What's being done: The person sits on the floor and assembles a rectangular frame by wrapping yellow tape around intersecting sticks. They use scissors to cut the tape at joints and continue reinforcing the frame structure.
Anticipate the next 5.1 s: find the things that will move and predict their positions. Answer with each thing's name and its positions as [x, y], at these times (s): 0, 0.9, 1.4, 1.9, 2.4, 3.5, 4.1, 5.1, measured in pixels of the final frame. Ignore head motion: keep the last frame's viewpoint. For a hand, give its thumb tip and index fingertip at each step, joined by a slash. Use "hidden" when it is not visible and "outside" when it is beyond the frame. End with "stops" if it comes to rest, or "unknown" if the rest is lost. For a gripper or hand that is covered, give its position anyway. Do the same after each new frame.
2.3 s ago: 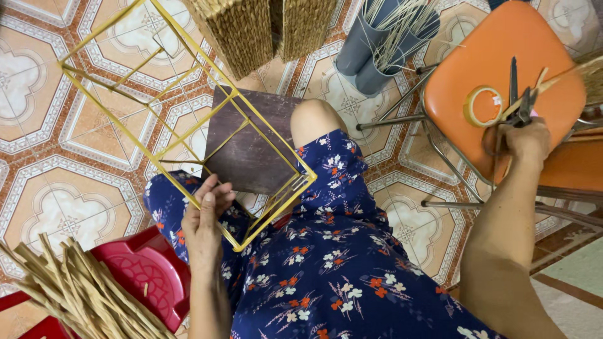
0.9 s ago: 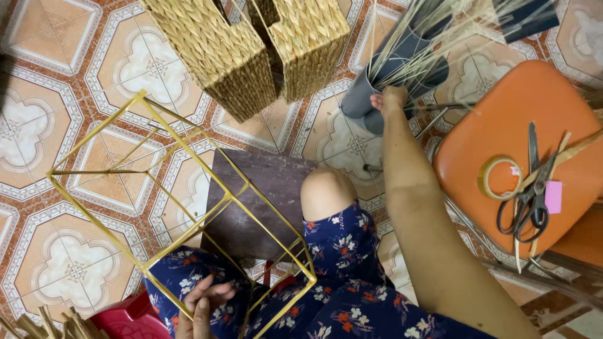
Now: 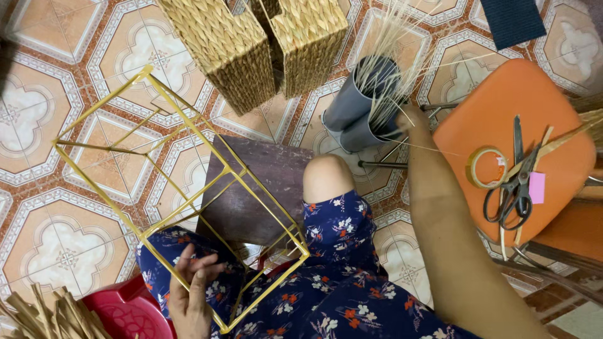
yellow rectangular wire frame: [179, 193] [185, 196] [229, 184] [239, 229] [222, 190] [223, 180] [216, 181] [221, 179]
gray tube holder with thin sticks: [366, 104] [350, 97] stops
dark brown square stool: [254, 191] [254, 191] [254, 191] [254, 191] [254, 191] [246, 177] [242, 181] [245, 187]
left hand: [199, 271]/[192, 250] [194, 281]/[186, 260] [181, 312]/[177, 283] [183, 332]/[203, 297] [192, 270]/[174, 255] [256, 204]/[260, 202] [259, 214]/[261, 206] outside
right hand: [400, 115]/[396, 110] [433, 96]/[433, 68] [443, 191]/[455, 142] [337, 160]/[343, 121] [345, 166]/[344, 140] [329, 158]/[324, 137] [323, 157]/[316, 140] [326, 167]/[315, 144]

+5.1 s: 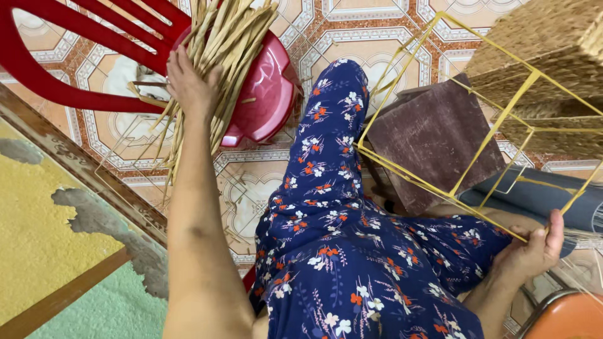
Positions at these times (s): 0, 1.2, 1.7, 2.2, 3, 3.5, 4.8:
dried water hyacinth strand: hidden [201, 74] [160, 5] [161, 18] [502, 159] [467, 174] [475, 188]
left hand: [222, 66]/[184, 41] [212, 55]/[212, 56] outside outside [401, 156]/[406, 167] [553, 203]/[570, 181] [543, 201]/[542, 194]
right hand: [538, 227]/[559, 209] [544, 222]/[567, 204] [546, 221]/[564, 207] [563, 224]/[580, 214] outside [550, 195]/[574, 180] [562, 201]/[564, 201]

